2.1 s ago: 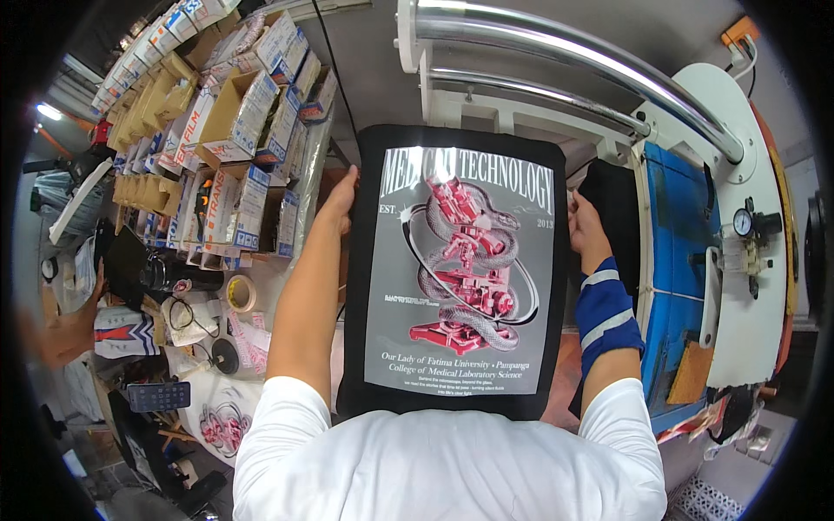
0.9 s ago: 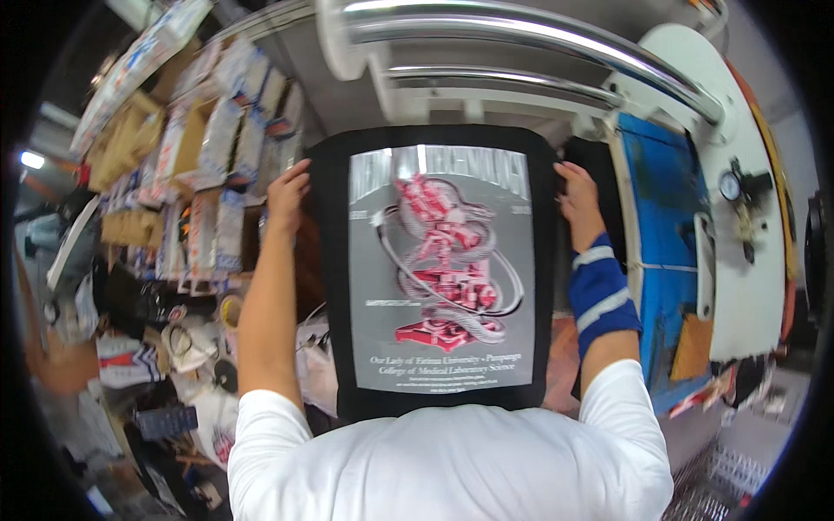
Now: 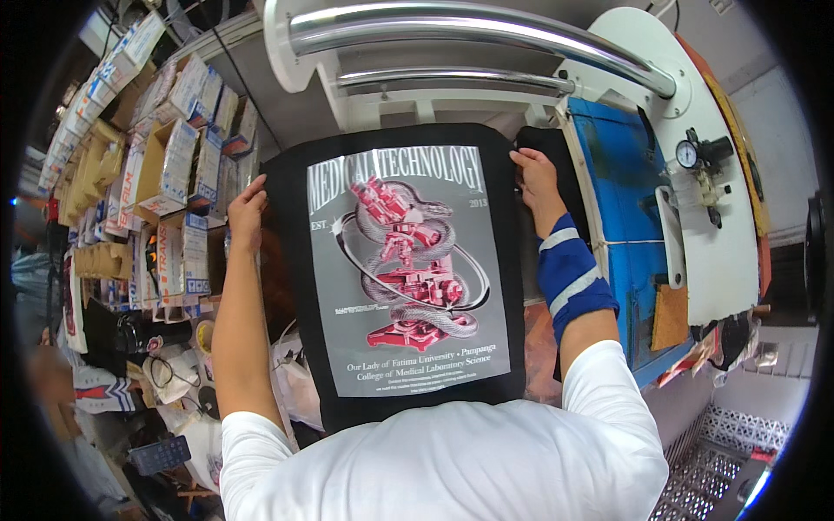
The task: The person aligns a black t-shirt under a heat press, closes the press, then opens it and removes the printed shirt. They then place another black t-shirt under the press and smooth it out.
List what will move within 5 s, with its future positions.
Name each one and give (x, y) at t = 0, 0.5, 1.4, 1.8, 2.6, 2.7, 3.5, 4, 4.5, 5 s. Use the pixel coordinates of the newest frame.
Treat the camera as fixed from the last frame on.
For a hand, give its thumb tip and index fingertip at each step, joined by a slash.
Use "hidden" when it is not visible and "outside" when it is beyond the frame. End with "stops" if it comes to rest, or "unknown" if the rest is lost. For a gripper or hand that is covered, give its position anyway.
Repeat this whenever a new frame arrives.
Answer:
black t-shirt: (401, 274) (398, 271) (411, 284) (411, 284) (411, 284) (411, 284) (411, 284) (417, 311) (414, 346) (413, 314)
printed transfer film sheet: (404, 270) (402, 268) (406, 263) (407, 276) (409, 269) (409, 269) (408, 251) (412, 260) stops
left hand: (265, 194)/(264, 177) (264, 193)/(263, 176) (296, 328)/(303, 325) (336, 360)/(334, 351) (339, 353)/(333, 343) (339, 351)/(333, 342) (338, 348)/(332, 338) (317, 365)/(322, 348) (297, 431)/(300, 432) (307, 427)/(312, 425)
right hand: (510, 155)/(516, 149) (508, 154)/(515, 150) (532, 301)/(529, 299) (499, 345)/(503, 336) (493, 338)/(501, 330) (494, 336)/(501, 327) (493, 334)/(501, 324) (519, 331)/(512, 321) (552, 382)/(547, 381) (546, 381)/(544, 381)

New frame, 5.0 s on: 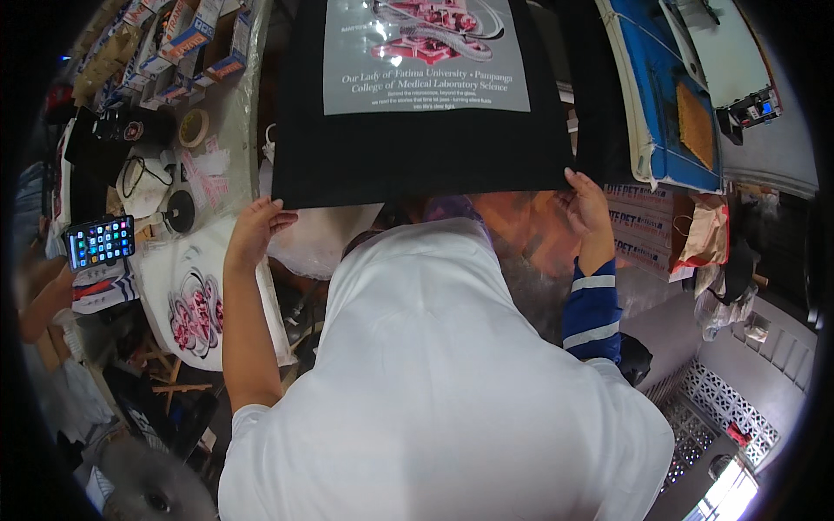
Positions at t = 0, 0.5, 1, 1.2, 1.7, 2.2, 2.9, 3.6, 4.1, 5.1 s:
black t-shirt: (422, 65) (421, 38) (421, 38) (421, 38) (420, 39) (428, 47) (420, 41) stops
printed transfer film sheet: (425, 39) (419, 25) stops
left hand: (278, 201)/(285, 201) (328, 104)/(325, 90) (336, 104)/(328, 88) (335, 102)/(328, 88) (287, 90)/(305, 95) (268, 101)/(275, 94) (271, 113)/(277, 99) (332, 99)/(324, 85) stops
right hand: (569, 171)/(565, 173) (515, 100)/(518, 92) (508, 101)/(511, 93) (507, 100)/(510, 93) (541, 81)/(522, 85) (561, 99)/(556, 96) (563, 100)/(558, 98) (516, 98)/(521, 89) stops

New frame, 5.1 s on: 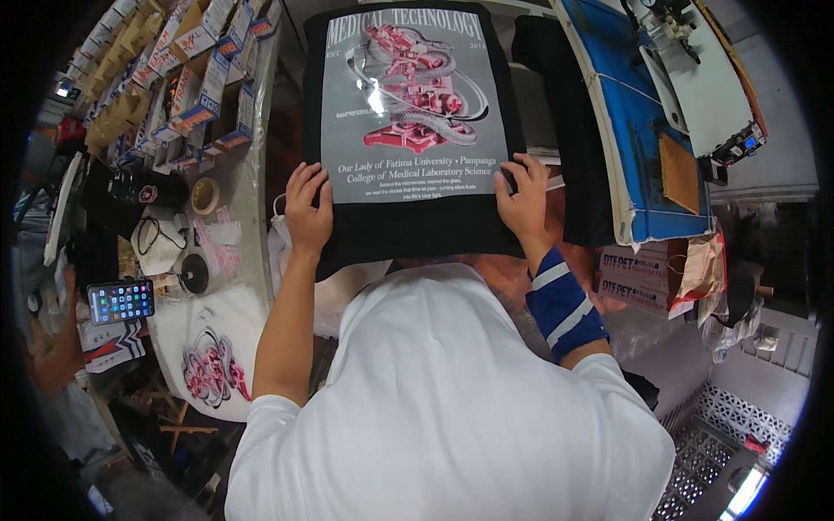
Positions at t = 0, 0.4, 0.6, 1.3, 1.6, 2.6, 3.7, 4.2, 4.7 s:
black t-shirt: (412, 122) (412, 122) (417, 134) (418, 199) (418, 203) (417, 201) (416, 150) (416, 150) (415, 136)
printed transfer film sheet: (410, 104) (413, 103) (416, 161) (416, 161) (416, 161) (416, 161) (416, 137) (413, 120) (413, 120)
left hand: (327, 185)/(325, 172) (327, 176)/(323, 163) (305, 167)/(299, 161) (279, 270)/(291, 262) (274, 272)/(285, 264) (271, 274)/(282, 264) (412, 205)/(417, 190) (340, 170)/(337, 158) (267, 176)/(277, 176)
right hand: (500, 177)/(505, 166) (505, 164)/(509, 153) (529, 167)/(530, 164) (561, 238)/(557, 240) (561, 240)/(560, 243) (565, 239)/(564, 243) (444, 203)/(448, 191) (506, 167)/(511, 159) (541, 150)/(533, 149)

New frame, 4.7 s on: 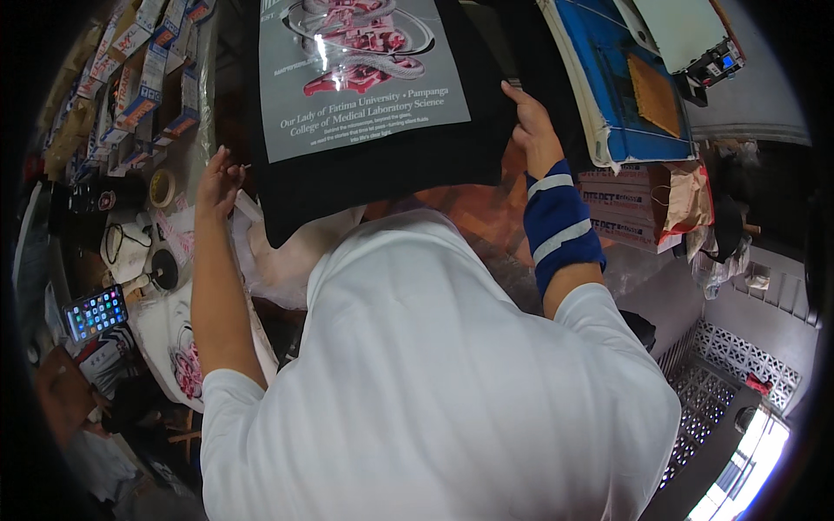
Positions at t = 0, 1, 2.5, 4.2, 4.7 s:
printed transfer film sheet: (360, 60) (360, 60) (354, 55) (351, 36) (353, 33)
left hand: (221, 150)/(233, 148) (233, 157)/(235, 139) (285, 133)/(283, 124) outside outside
right hand: (503, 81)/(494, 82) (520, 98)/(512, 97) (442, 104)/(453, 90) (395, 8)/(401, 5) (392, 2)/(401, 3)

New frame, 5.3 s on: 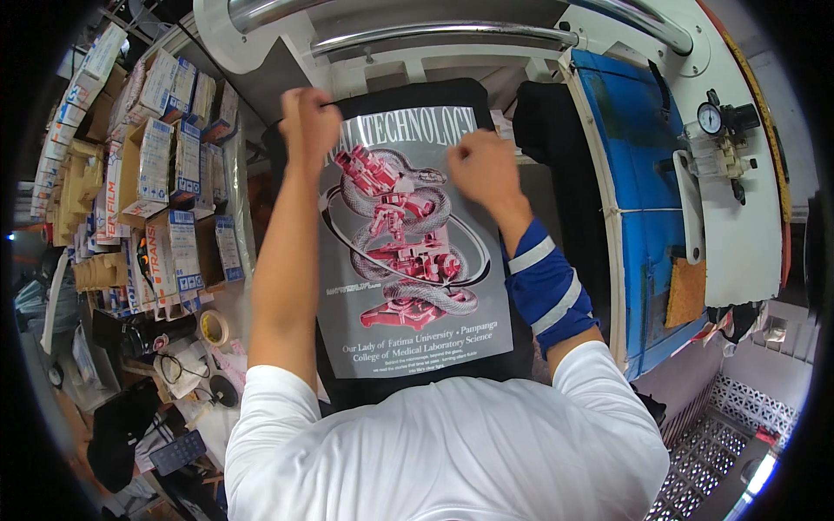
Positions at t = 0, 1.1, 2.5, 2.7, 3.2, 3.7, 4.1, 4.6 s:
black t-shirt: (407, 245) (402, 242) (517, 456) stops
left hand: (327, 106)/(324, 99) (247, 165)/(249, 154) unknown
right hand: (454, 155)/(461, 155) (513, 103)/(506, 103) outside outside unknown

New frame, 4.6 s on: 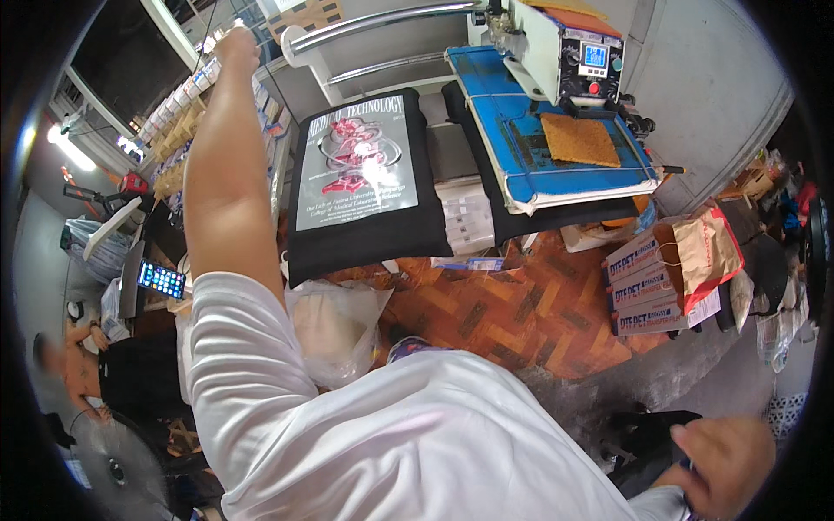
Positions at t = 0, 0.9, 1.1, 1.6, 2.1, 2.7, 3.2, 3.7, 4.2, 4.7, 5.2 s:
black t-shirt: (360, 172) (360, 172) (360, 172) (360, 172) (360, 172) (356, 146) (355, 155) (369, 173) (376, 187) stops
printed transfer film sheet: (356, 158) (356, 158) (356, 158) (356, 158) (356, 158) (356, 158) (365, 171) stops
left hand: (246, 11)/(244, 18) (229, 41)/(235, 39) (231, 31)/(239, 33) (191, 73)/(202, 75) (289, 187)/(298, 194) (304, 141)/(315, 152) (293, 138)/(293, 140) (294, 141)/(297, 134) (292, 147)/(293, 142) (293, 229)/(300, 229) (280, 239)/(284, 235)
right hand: (641, 357)/(654, 333) (623, 362)/(637, 356) (603, 297)/(621, 297) (419, 157)/(458, 170) (421, 155)/(429, 158) (430, 109)/(428, 115) (442, 102)/(445, 104) (446, 102)/(448, 104) (439, 109)/(445, 107) (464, 189)/(459, 200) (474, 192)/(473, 194)

